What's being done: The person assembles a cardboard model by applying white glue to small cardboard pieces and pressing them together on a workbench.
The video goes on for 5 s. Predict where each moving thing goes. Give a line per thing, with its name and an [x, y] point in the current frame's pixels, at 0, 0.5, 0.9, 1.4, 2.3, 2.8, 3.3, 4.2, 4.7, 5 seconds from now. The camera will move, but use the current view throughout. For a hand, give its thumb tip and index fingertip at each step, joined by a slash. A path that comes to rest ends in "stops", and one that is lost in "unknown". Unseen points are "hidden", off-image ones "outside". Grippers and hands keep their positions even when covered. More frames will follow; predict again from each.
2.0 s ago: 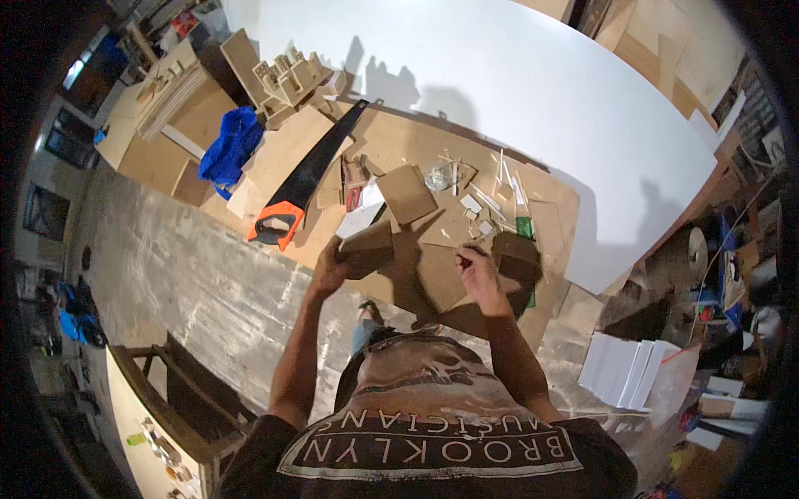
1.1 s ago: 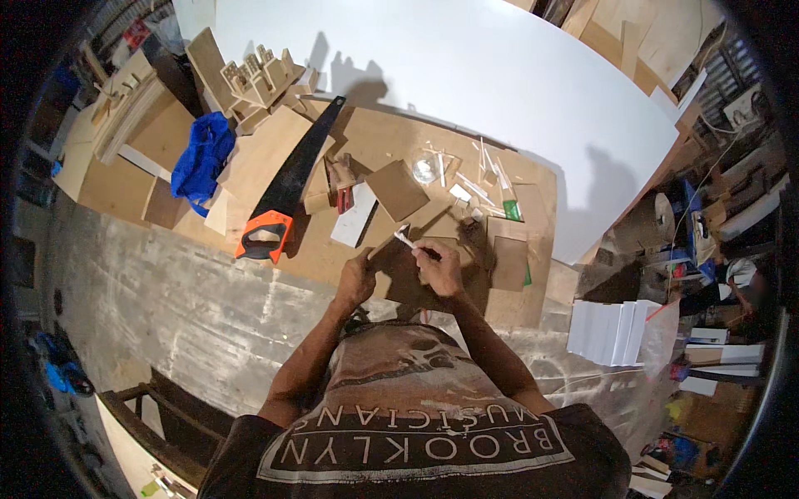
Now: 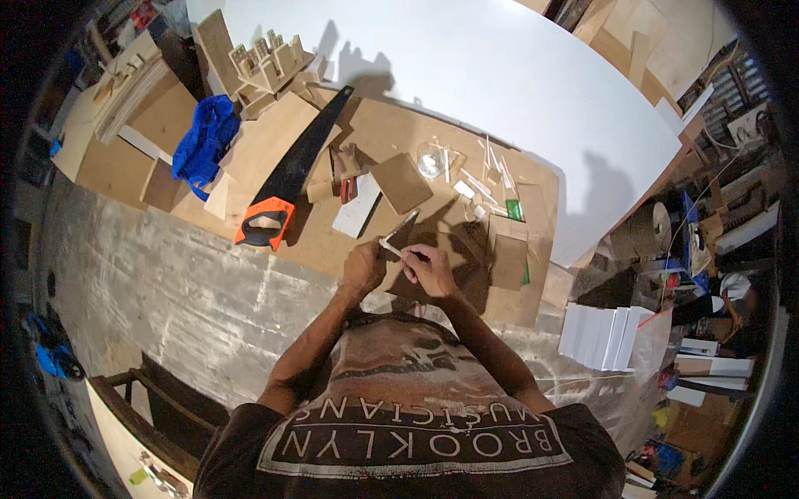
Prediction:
hexagonal brown board: [398, 232] [399, 234] [406, 234] [406, 234] [403, 233] [399, 232] [397, 232] [396, 234] [391, 245] [382, 254]
thin white glue applicator stick: [392, 248] [424, 222] [412, 230] [430, 212] [428, 220] [416, 220] [430, 217] [432, 215] [469, 240] [461, 241]
left hand: [382, 254]/[385, 246] [382, 254]/[386, 244] [386, 256]/[390, 246] [385, 254]/[391, 246] [382, 257]/[387, 245] [383, 254]/[385, 246] [382, 254]/[384, 247] [380, 257]/[383, 247] [382, 258]/[383, 244] [366, 264]/[367, 255]
right hand: [407, 253]/[402, 254] [434, 228]/[432, 226] [420, 237]/[420, 234] [440, 215]/[442, 209] [441, 229]/[438, 223] [426, 229]/[421, 229] [440, 226]/[434, 227] [439, 227]/[441, 223] [464, 256]/[472, 244] [431, 282]/[460, 244]

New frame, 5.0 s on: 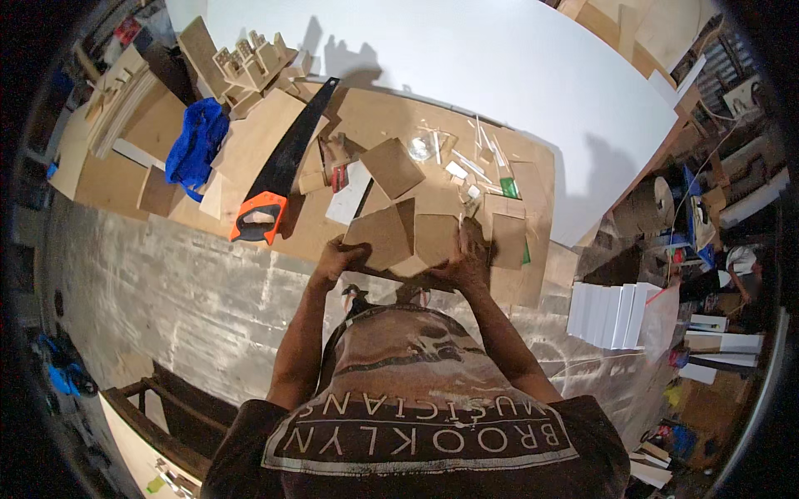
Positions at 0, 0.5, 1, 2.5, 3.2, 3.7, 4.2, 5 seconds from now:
rectangular brown board: [392, 168] [392, 168] [396, 162] [453, 204] [448, 200] [405, 221] [313, 230] [385, 125]
thin white glue applicator stick: [461, 223] [486, 234] [517, 274] hidden [454, 175] [405, 185] [416, 167] [427, 149]
hexagonal brown board: [438, 240] [461, 238] [463, 246] stops
left hand: [365, 250]/[366, 242] [378, 233]/[375, 217] [380, 170]/[378, 136] [420, 224]/[408, 191] [405, 250]/[401, 242] [400, 243]/[399, 224] [325, 255]/[331, 252] [382, 140]/[398, 137]
right hand: [432, 266]/[460, 226] [440, 265]/[483, 233] [459, 294]/[506, 272] [473, 219]/[470, 214] [450, 198]/[454, 187] [419, 211]/[417, 202] [434, 138]/[436, 139] [429, 151]/[430, 148]

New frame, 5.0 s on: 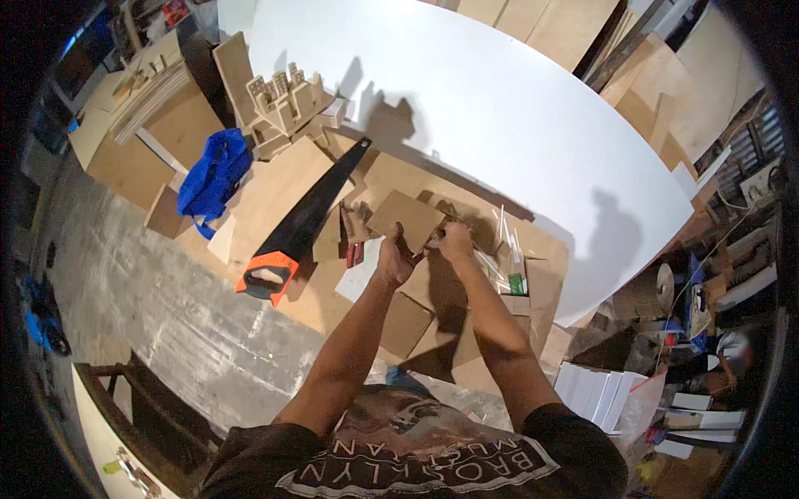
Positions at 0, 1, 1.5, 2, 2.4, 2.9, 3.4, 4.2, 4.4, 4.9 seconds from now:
rectangular brown board: [404, 221] [401, 235] [401, 282] [420, 289] [417, 286] [423, 287] [425, 279] [421, 288] [416, 285] [414, 289]
thin white glue applicator stick: [439, 232] [471, 254] [473, 320] [480, 316] [477, 303] [479, 305] [469, 312] [446, 322] [444, 332] [440, 333]
left hand: [397, 223]/[414, 220] [401, 245]/[406, 241] [392, 299]/[395, 292] [406, 292]/[411, 286] [408, 290]/[411, 283] [407, 290]/[414, 285] [419, 293]/[419, 283] [416, 302]/[415, 293] stops
right hand: [441, 236]/[443, 232] [484, 262]/[481, 257] [479, 329]/[481, 324] [484, 329]/[479, 327] [476, 319]/[471, 311] [477, 321]/[474, 313] [475, 325]/[473, 318] [455, 333]/[449, 332] [457, 344]/[453, 336] [450, 347]/[452, 339]

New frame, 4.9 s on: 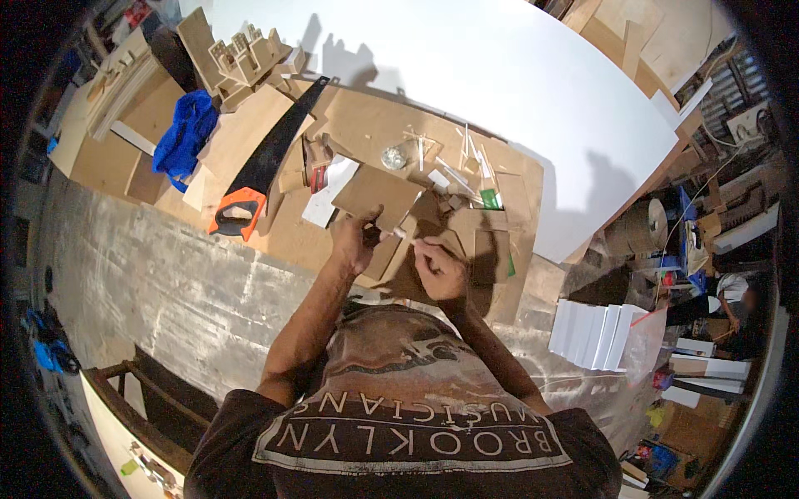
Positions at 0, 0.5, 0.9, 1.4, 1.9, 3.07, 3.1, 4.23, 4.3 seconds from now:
rectangular brown board: [377, 198] [371, 201] [372, 200] [372, 199] [369, 201] [375, 199] [375, 199] [388, 188] [398, 193]
thin white glue applicator stick: [404, 237] [411, 229] [414, 220] [405, 235] [399, 237] [416, 222] [418, 221] [405, 152] [405, 152]
right hand: [418, 252]/[418, 243] [427, 241]/[424, 231] [428, 232]/[427, 223] [423, 244]/[421, 236] [413, 253]/[414, 241] [435, 232]/[436, 224] [433, 232]/[435, 225] [406, 196]/[400, 181] [409, 206]/[408, 194]

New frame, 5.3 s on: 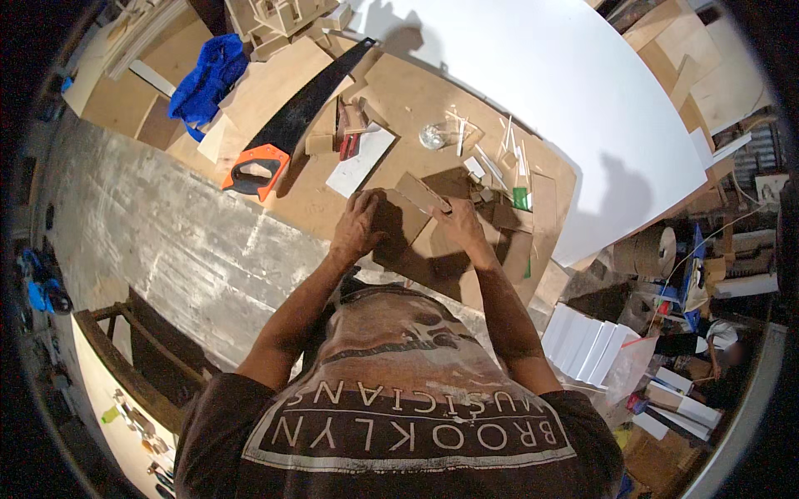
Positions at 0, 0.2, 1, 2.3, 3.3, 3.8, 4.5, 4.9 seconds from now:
left hand: [380, 235]/[377, 195] [381, 234]/[377, 195] [385, 206]/[394, 186] [385, 245]/[391, 208] [381, 249]/[397, 222] [384, 246]/[401, 221] [373, 253]/[387, 218] [376, 246]/[387, 224]
right hand: [431, 210]/[440, 205] [437, 212]/[444, 202] [427, 216]/[435, 207] [428, 222]/[431, 215] [420, 223]/[425, 216] [424, 224]/[430, 218] [417, 226]/[424, 211] [415, 221]/[423, 215]

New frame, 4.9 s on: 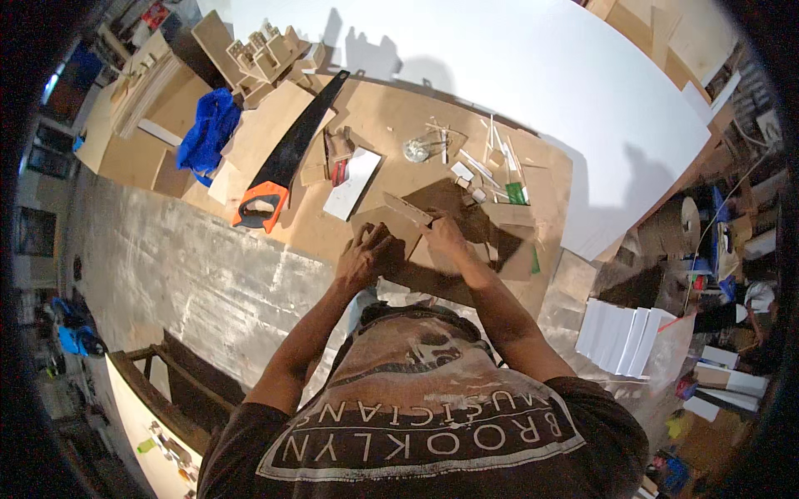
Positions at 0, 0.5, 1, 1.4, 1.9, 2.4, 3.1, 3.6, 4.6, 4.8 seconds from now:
rectangular brown board: [516, 252] [516, 252] [516, 252] [521, 250] [501, 274] [395, 278] [394, 267] [381, 264] [384, 262] [372, 271]
left hand: [382, 260]/[389, 238] [389, 258]/[397, 237] [363, 278]/[349, 245] [339, 306]/[321, 289] [367, 275]/[368, 264] [366, 277]/[375, 269] [365, 260]/[373, 253] [362, 256]/[370, 245] [363, 256]/[370, 245] [354, 261]/[361, 248]
right hand: [419, 234]/[427, 227] [424, 229]/[436, 228] [492, 246]/[503, 231] [494, 273]/[541, 258] [511, 281]/[517, 276] [406, 300]/[410, 293] [410, 278]/[418, 269] [401, 268]/[406, 267] [405, 275]/[410, 270] [397, 280]/[405, 275]

